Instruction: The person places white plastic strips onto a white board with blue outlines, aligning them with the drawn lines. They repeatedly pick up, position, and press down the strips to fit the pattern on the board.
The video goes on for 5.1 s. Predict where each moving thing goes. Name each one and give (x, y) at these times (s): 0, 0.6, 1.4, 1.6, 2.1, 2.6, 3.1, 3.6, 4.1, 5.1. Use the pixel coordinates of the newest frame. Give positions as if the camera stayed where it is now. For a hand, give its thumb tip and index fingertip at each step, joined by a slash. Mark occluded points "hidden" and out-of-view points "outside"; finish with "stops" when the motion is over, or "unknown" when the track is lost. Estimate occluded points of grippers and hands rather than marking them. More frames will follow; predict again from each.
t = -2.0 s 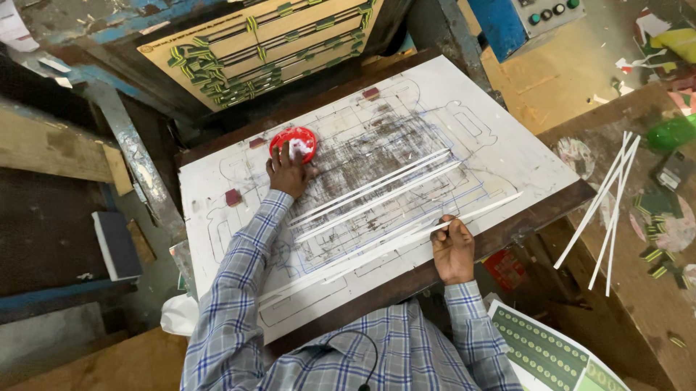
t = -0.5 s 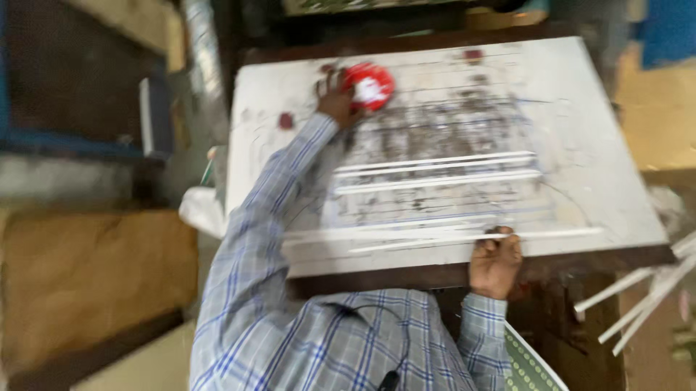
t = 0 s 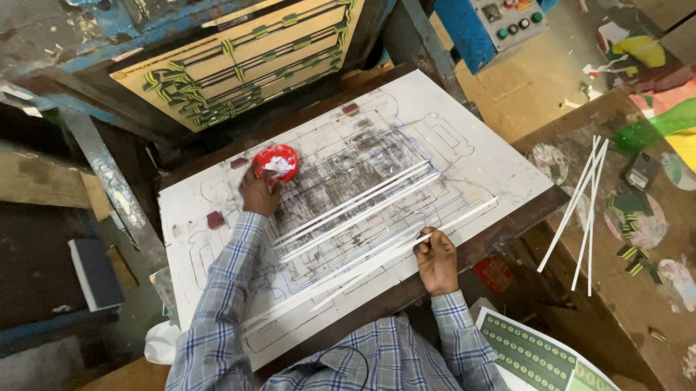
long white plastic strip: (407, 249) (402, 270) (431, 257) (423, 256) (450, 246) (469, 241) (543, 260) (440, 280) (348, 297) (419, 263)
left hand: (286, 181)/(279, 170) (428, 264)/(434, 242) (389, 291)/(398, 271) (398, 284)/(406, 268) (391, 289)/(397, 286) (382, 268)/(385, 267) (378, 243)/(359, 236) (396, 252)/(390, 216) (425, 257)/(426, 242) (374, 308)/(377, 309)
right hand: (440, 234)/(428, 231) (452, 241)/(435, 240) (484, 231)/(468, 222) (451, 244)/(437, 235) (471, 238)/(460, 230) (487, 238)/(477, 229) (479, 245)/(481, 241) (481, 223)/(487, 215) (438, 248)/(433, 226) (476, 216)/(475, 205)

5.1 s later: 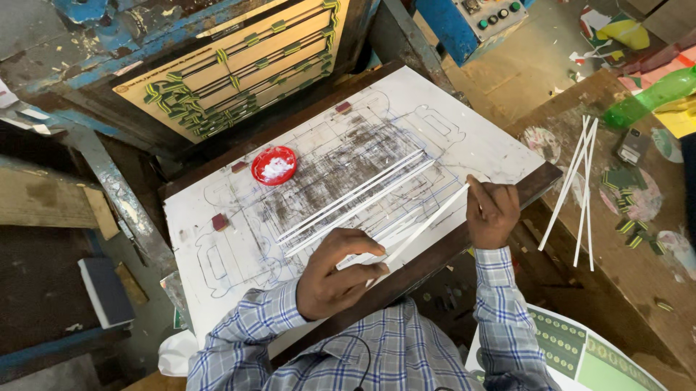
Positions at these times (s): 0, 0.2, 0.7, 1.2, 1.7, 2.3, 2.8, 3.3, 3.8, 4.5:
long white plastic strip: (419, 232) (423, 223) (449, 137) (416, 161) (363, 185) (359, 182) (375, 197) (366, 206) (306, 219) (359, 220)
bunch of white plastic strips: (355, 255) (355, 255) (355, 255) (355, 255) (355, 255) (355, 255) (355, 255) (355, 255) (332, 272) (356, 295)
left hand: (378, 272)/(380, 269) (376, 269)/(374, 266) (369, 234)/(351, 176) (353, 242)/(348, 206) (335, 228)/(333, 202) (327, 216)/(327, 193) (343, 220)/(343, 200) (337, 229)/(339, 206) (292, 239)/(287, 217) (330, 242)/(330, 218)
right hand: (471, 188)/(469, 177) (477, 182)/(476, 170) (399, 218)/(396, 212) (361, 237)/(357, 227) (443, 199)/(439, 192) (470, 173)/(472, 163) (466, 178)/(465, 165) (465, 185)/(469, 168) (396, 251)/(376, 221) (394, 255)/(387, 225)

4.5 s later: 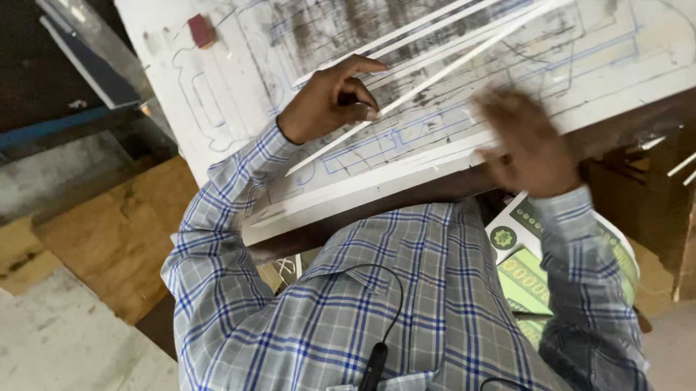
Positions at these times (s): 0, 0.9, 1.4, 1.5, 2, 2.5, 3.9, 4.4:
long white plastic strip: (427, 84) (452, 88) (461, 91) (464, 90) (462, 95) (469, 94) (463, 96) (464, 99)
left hand: (372, 112)/(381, 68) (399, 110)/(413, 68) (399, 115)/(414, 75) (405, 114)/(420, 72) (417, 113)/(430, 68) (416, 113)/(430, 70) (414, 116)/(430, 63) (414, 118)/(426, 57)
right hand: (464, 157)/(472, 104) (618, 74)/(647, 47) (628, 79)/(639, 66) (626, 75)/(642, 59) (590, 71)/(621, 42) (587, 71)/(609, 47) (590, 85)/(613, 54) (592, 85)/(616, 58)

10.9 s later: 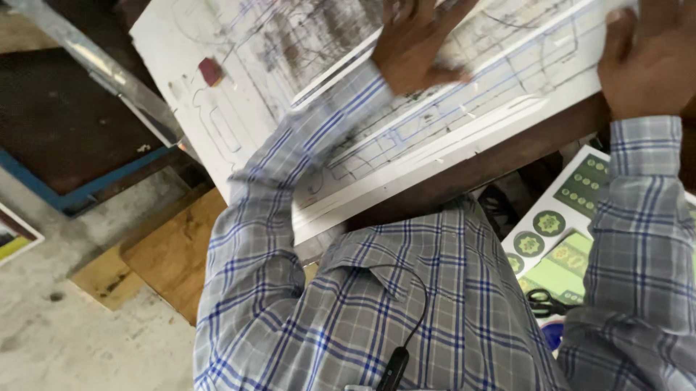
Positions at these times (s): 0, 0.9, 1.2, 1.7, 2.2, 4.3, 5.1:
long white plastic strip: (451, 89) (468, 74) stops
long white plastic strip: hidden hidden hidden hidden hidden (459, 137) (432, 171)
left hand: (456, 91)/outside (313, 162)/(267, 115) (350, 191)/(334, 143) (366, 194)/(370, 158) (365, 194)/(361, 146) unknown
right hand: (623, 39)/(649, 12) (469, 156)/(452, 106) (463, 148)/(464, 97) (484, 154)/(480, 95) (543, 146)/(556, 106) (512, 108)/(503, 108) (538, 99)/(528, 64)

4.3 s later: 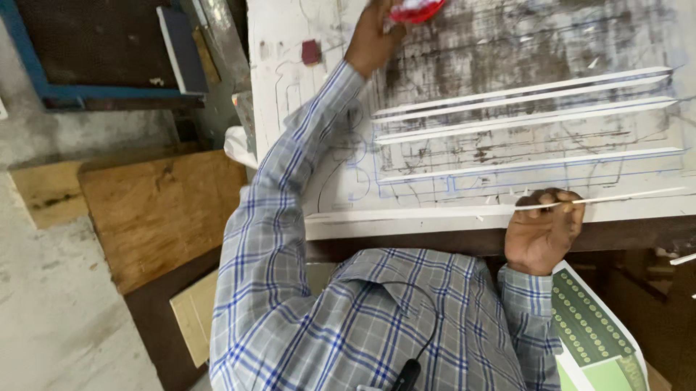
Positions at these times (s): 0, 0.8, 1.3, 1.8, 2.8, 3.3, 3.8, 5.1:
long white plastic strip: (517, 209) (504, 225) (573, 217) (643, 227) outside (488, 238) (554, 237) outside
right hand: (572, 204)/(566, 201) (605, 206)/(606, 178) (620, 211)/(614, 199) (654, 220)/(643, 211) outside (626, 217)/(636, 225) outside/(694, 231) (531, 204)/(541, 191)

